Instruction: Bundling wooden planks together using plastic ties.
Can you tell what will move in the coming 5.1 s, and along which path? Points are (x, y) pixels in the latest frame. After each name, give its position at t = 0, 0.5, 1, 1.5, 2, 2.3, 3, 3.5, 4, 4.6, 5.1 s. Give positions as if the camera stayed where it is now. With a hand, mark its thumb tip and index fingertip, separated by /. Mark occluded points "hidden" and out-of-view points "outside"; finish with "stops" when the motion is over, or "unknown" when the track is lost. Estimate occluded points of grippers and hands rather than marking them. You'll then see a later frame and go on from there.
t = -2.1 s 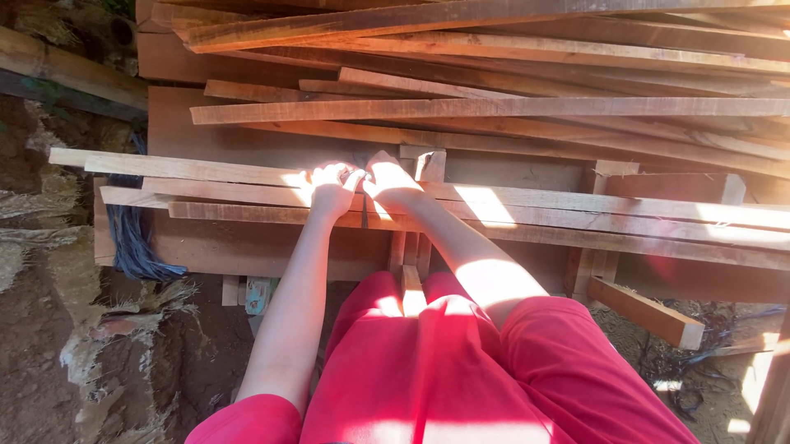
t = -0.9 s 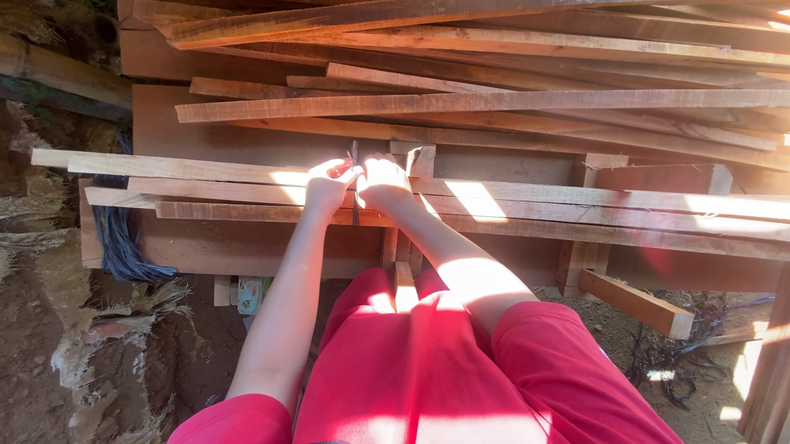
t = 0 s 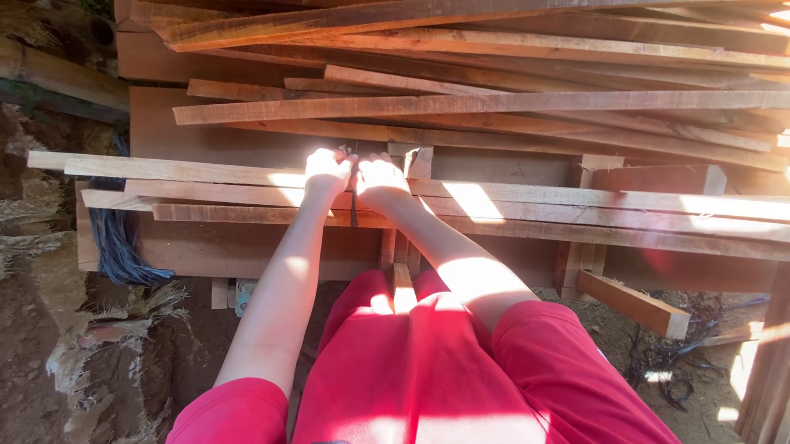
left hand: (353, 159)/(348, 163) (346, 147)/(346, 156) (346, 144)/(344, 156) (347, 144)/(345, 155) (347, 143)/(345, 153) (346, 144)/(345, 155) (348, 142)/(347, 154) (382, 224)/(356, 211) (396, 243)/(374, 207) (378, 232)/(366, 208) (377, 228)/(362, 207)
right hand: (358, 174)/(363, 174) (363, 184)/(363, 177) (362, 174)/(366, 173) (361, 181)/(365, 185) (370, 177)/(369, 178) (371, 174)/(369, 180) (357, 184)/(362, 193) (396, 215)/(404, 203) (443, 242)/(452, 189) (451, 239)/(455, 188) (444, 231)/(450, 188)

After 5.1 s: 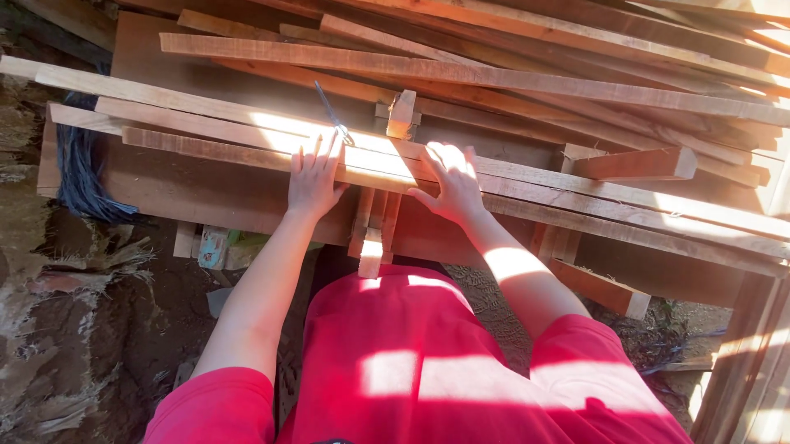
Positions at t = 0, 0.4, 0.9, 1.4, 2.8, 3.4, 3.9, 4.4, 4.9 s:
dark blue plastic tie: hidden hidden hidden hidden (106, 175) (242, 134) (455, 183) (483, 222) (527, 193)
left hand: (346, 187)/(334, 163) (291, 190)/(279, 160) (90, 220)/(88, 207) (58, 199)/(55, 198) (115, 209)/(117, 203) (197, 154)/(203, 150) (408, 189)/(410, 177) (448, 216)/(445, 197) (479, 235)/(491, 173)
right hand: (408, 192)/(420, 150) (289, 169)/(288, 156) (78, 212)/(83, 196) (47, 199)/(48, 200) (118, 181)/(113, 188) (264, 149)/(257, 151) (473, 204)/(449, 198) (486, 233)/(469, 228) (527, 205)/(531, 191)

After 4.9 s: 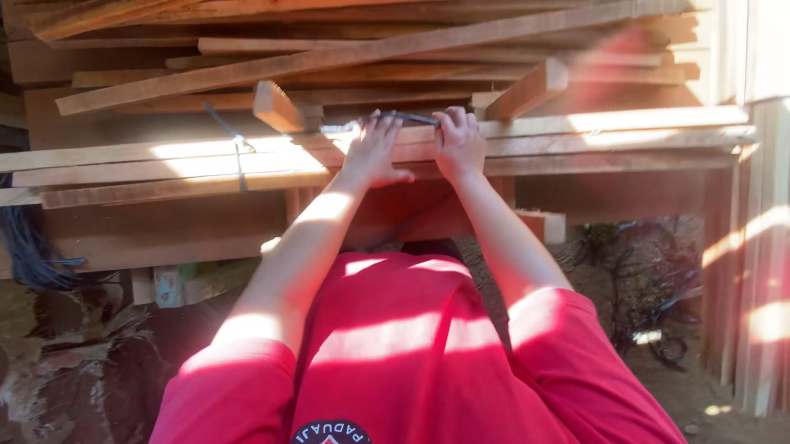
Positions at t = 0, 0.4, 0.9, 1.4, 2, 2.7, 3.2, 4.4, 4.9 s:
dark blue plastic tie: (432, 121) (444, 114) (446, 112) (434, 104) (432, 92) (428, 120) (419, 118) (442, 193) (433, 159)
left hand: (409, 178)/(398, 117) (415, 181)/(410, 119) (416, 182)/(414, 119) (420, 183)/(421, 122) (421, 178)/(424, 117) (425, 124)/(416, 125) (435, 153)/(433, 138) (419, 124)/(404, 140) (429, 128)/(419, 140)
right hand: (438, 132)/(435, 117) (449, 124)/(451, 119) (453, 120)/(454, 115) (440, 115)/(446, 125) (451, 105)/(449, 121) (449, 145)/(442, 119) (427, 138)/(439, 112) (429, 191)/(433, 193) (419, 203)/(421, 202)

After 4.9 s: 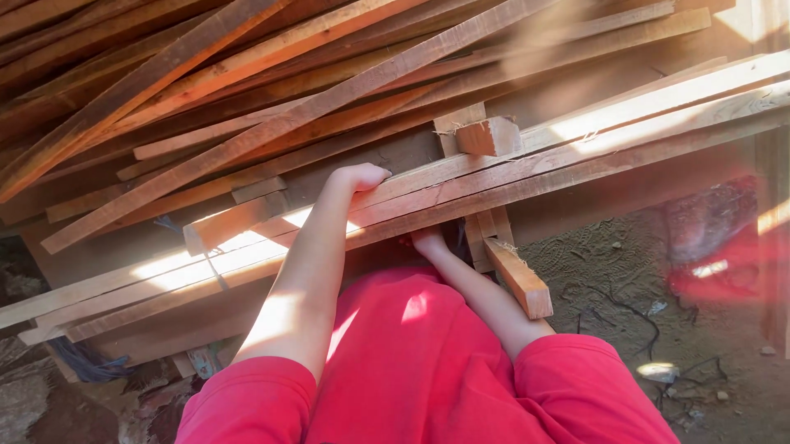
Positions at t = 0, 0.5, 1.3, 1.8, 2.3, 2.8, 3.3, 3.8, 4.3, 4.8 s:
dark blue plastic tie: (406, 194) (386, 162) (402, 200) (387, 183) (393, 168) (394, 164) stops
left hand: (387, 180)/(383, 186) (374, 128)/(385, 141) (375, 178)/(390, 186) (375, 176)/(385, 190) (368, 148)/(381, 157) (382, 164)/(394, 169) (392, 174)/(392, 171) (385, 171)/(378, 184) stops
right hand: (408, 229)/(410, 225) (413, 233)/(415, 230) (391, 155)/(388, 173) (413, 167)/(399, 164) (397, 194)/(391, 191) (387, 179)/(387, 177) (392, 175)/(388, 176) (389, 174)/(396, 175) stops

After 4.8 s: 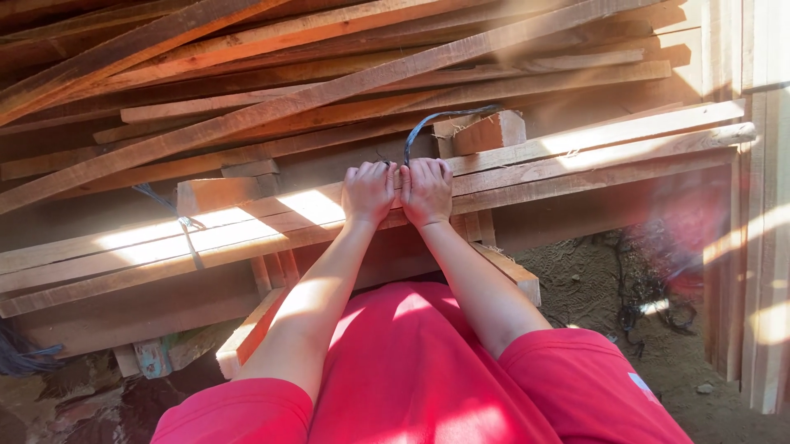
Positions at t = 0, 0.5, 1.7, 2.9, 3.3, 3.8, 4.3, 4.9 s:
dark blue plastic tie: (406, 154) (410, 161) (396, 139) (395, 152) (393, 153) (393, 158) (386, 159) (393, 149)
left hand: (395, 164)/(387, 175) (384, 158)/(386, 175) (412, 151)/(412, 165) (399, 156)/(398, 157) (397, 157)/(397, 160) (398, 156)/(396, 157) (395, 152)/(390, 155) (396, 138)/(399, 153)
right hand: (401, 165)/(408, 174) (404, 168)/(410, 177) (398, 162)/(398, 165) (407, 149)/(403, 152) (400, 166)/(397, 152) (401, 163)/(399, 165) (396, 166)/(396, 164) (399, 157)/(392, 165)

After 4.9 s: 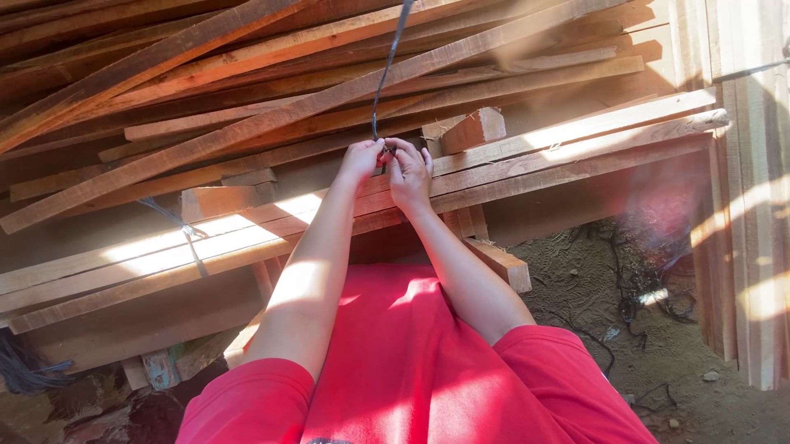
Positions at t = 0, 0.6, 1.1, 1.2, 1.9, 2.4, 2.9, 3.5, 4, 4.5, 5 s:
dark blue plastic tie: (381, 148) (385, 166) (386, 169) (385, 166) (386, 171) (382, 139) (388, 166) stops
left hand: (385, 139)/(388, 153) (377, 137)/(379, 156) (388, 156)/(391, 174) (382, 152)/(390, 170) (383, 143)/(390, 160) (387, 154)/(390, 156) (387, 152)/(391, 154) (393, 159)/(383, 162) (395, 175)/(389, 168) (393, 173)/(387, 167) (390, 168)/(388, 168)
right hand: (386, 154)/(379, 162) (389, 192)/(390, 191) (390, 193)/(390, 191) (389, 192)/(391, 191) (390, 190)/(390, 188) (391, 144)/(389, 162) (391, 184)/(389, 193) (386, 193)/(386, 197) stops

